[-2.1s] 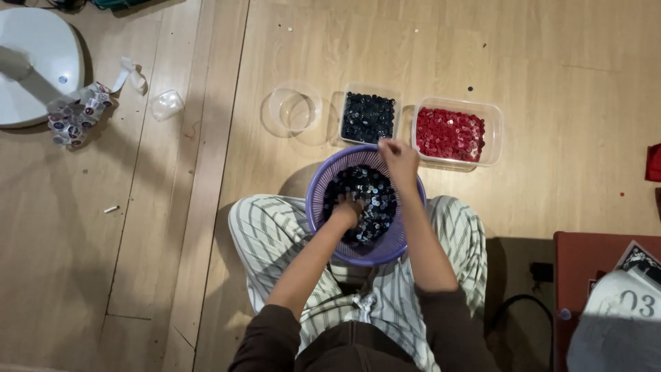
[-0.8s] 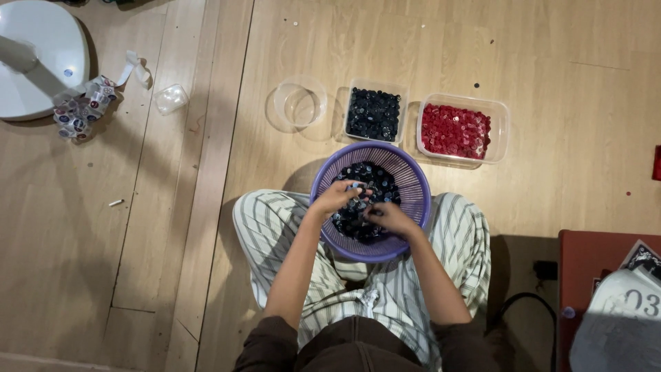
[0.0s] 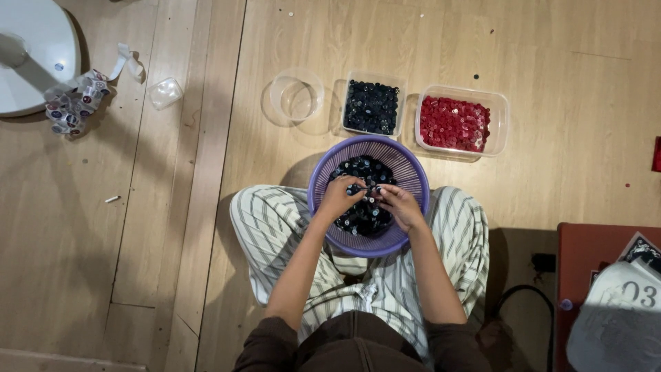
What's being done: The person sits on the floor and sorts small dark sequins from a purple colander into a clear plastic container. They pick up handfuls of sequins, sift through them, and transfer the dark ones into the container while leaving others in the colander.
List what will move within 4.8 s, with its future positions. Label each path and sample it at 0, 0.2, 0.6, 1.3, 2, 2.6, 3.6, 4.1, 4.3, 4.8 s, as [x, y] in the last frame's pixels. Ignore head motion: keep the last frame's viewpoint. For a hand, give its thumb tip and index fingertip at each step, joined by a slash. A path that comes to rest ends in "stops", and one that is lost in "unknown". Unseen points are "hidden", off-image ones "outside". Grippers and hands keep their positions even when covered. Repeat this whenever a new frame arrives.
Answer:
left hand: [366, 194]/[366, 187] [367, 192]/[366, 186] [371, 197]/[372, 182] [367, 190]/[366, 183] [376, 118]/[376, 105] [355, 198]/[354, 197] [371, 197]/[373, 188] [369, 196]/[369, 178] [369, 198]/[366, 176] [381, 156]/[375, 151]
right hand: [380, 190]/[377, 185] [378, 192]/[378, 184] [377, 191]/[377, 185] [379, 190]/[378, 186] [391, 198]/[392, 199] [377, 226]/[377, 220] [370, 196]/[371, 186] [378, 190]/[379, 184] [375, 193]/[379, 187] [372, 195]/[383, 193]

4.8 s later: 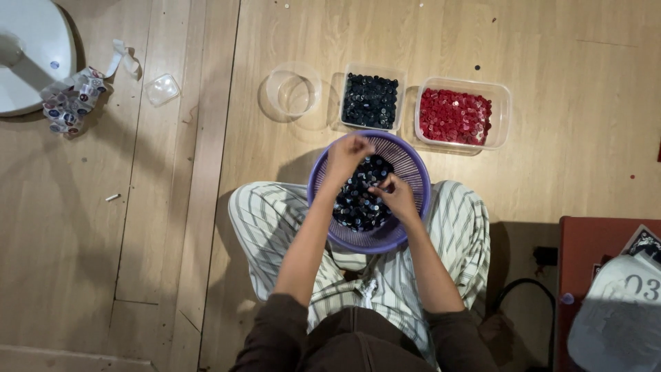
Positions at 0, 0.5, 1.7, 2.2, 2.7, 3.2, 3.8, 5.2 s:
handful of dark sequins: hidden hidden hidden [363, 217] [369, 187] [361, 185] [359, 188] [355, 185]
left hand: [378, 151]/[372, 146] [373, 149]/[371, 146] [352, 224]/[347, 187] [357, 235]/[360, 205] [365, 176]/[364, 176] [356, 157]/[352, 169] [356, 164]/[368, 176] [363, 187]/[362, 180]
right hand: [370, 190]/[381, 188] [369, 201]/[370, 200] [367, 219]/[372, 199] [360, 231]/[359, 224] [371, 192]/[375, 178] [369, 191]/[373, 175] [358, 192]/[360, 184] [387, 124]/[392, 115]

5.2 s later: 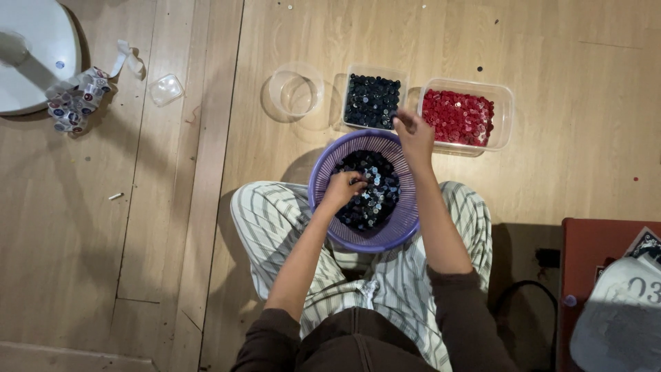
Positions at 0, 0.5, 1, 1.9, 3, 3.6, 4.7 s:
handful of dark sequins: [358, 183] [361, 182] [363, 181] hidden hidden hidden [385, 193]
left hand: [366, 185]/[366, 178] [357, 159]/[368, 170] [363, 176]/[372, 169] [365, 188]/[359, 166] [399, 151]/[389, 147] [355, 225]/[356, 220] [380, 196]/[377, 179]
right hand: [391, 121]/[396, 113] [365, 184]/[370, 168] [362, 186]/[364, 174] [380, 161]/[382, 154] [350, 230]/[346, 203] [366, 245]/[364, 236] [398, 185]/[386, 180]

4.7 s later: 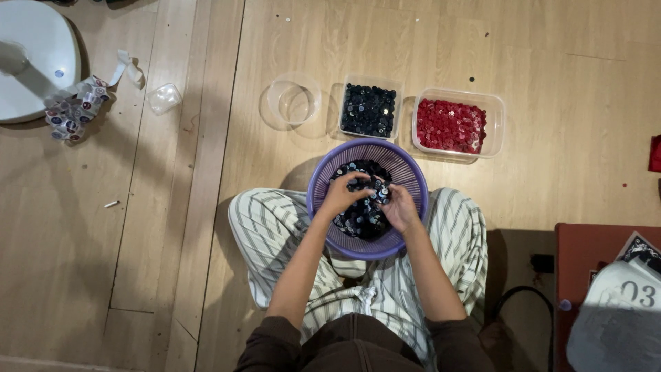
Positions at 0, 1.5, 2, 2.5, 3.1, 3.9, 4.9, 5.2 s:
left hand: [374, 194]/[371, 177] [364, 181]/[359, 173] [364, 183]/[365, 177] [375, 163]/[372, 157] [378, 196]/[373, 188] [376, 131]/[370, 116] [366, 189]/[368, 181] [369, 183]/[370, 174]
right hand: [391, 184]/[380, 180] [376, 193]/[373, 177] [380, 188]/[376, 181] [377, 187]/[373, 180] [378, 188]/[376, 181] [360, 246]/[360, 222] [389, 183]/[388, 184] [389, 181]/[381, 175]

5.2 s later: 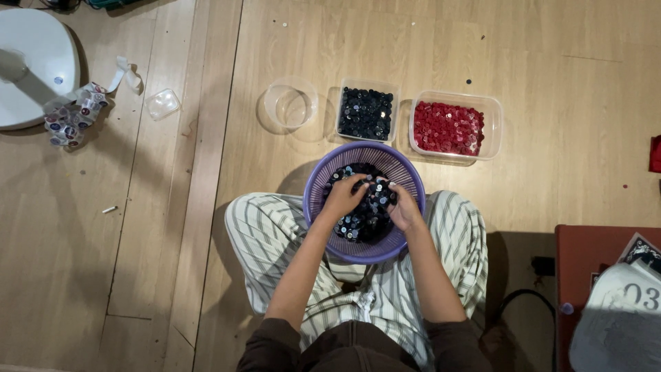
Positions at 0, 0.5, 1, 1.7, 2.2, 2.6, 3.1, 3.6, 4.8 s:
left hand: [367, 185]/[368, 177] [372, 193]/[373, 186] [370, 182]/[369, 178] [386, 168]/[385, 158] [372, 199]/[378, 187] [372, 190]/[373, 181] [366, 178]/[368, 175] [363, 181]/[357, 178] [372, 191]/[372, 188]
right hand: [387, 184]/[380, 177] [390, 187]/[385, 183] [390, 185]/[386, 183] [386, 185]/[381, 183] [374, 193]/[372, 193] [376, 194]/[372, 188] [382, 197]/[374, 187] [382, 183]/[372, 183] [379, 184]/[374, 176]

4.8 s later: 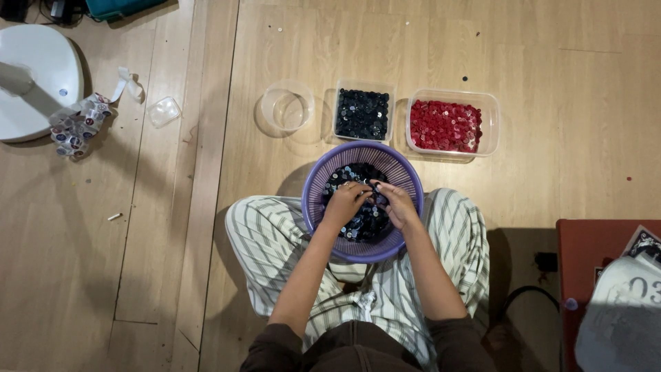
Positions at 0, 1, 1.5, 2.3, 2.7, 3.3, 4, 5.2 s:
handful of dark sequins: [378, 195] [376, 193] [377, 191] [374, 199] [372, 198] [371, 204] [370, 211] [384, 192]
left hand: [370, 194]/[371, 191] [368, 161]/[366, 156] [368, 175]/[365, 170] [372, 205]/[374, 196] [368, 196]/[369, 192] [391, 172]/[386, 170] [359, 214]/[364, 212] [380, 193]/[382, 184]
right hand: [377, 186]/[372, 179] [371, 189]/[367, 187] [378, 188]/[373, 185] [371, 200]/[369, 196] [372, 192]/[367, 198] [358, 245]/[360, 223] [366, 226]/[369, 222] [389, 177]/[378, 180]

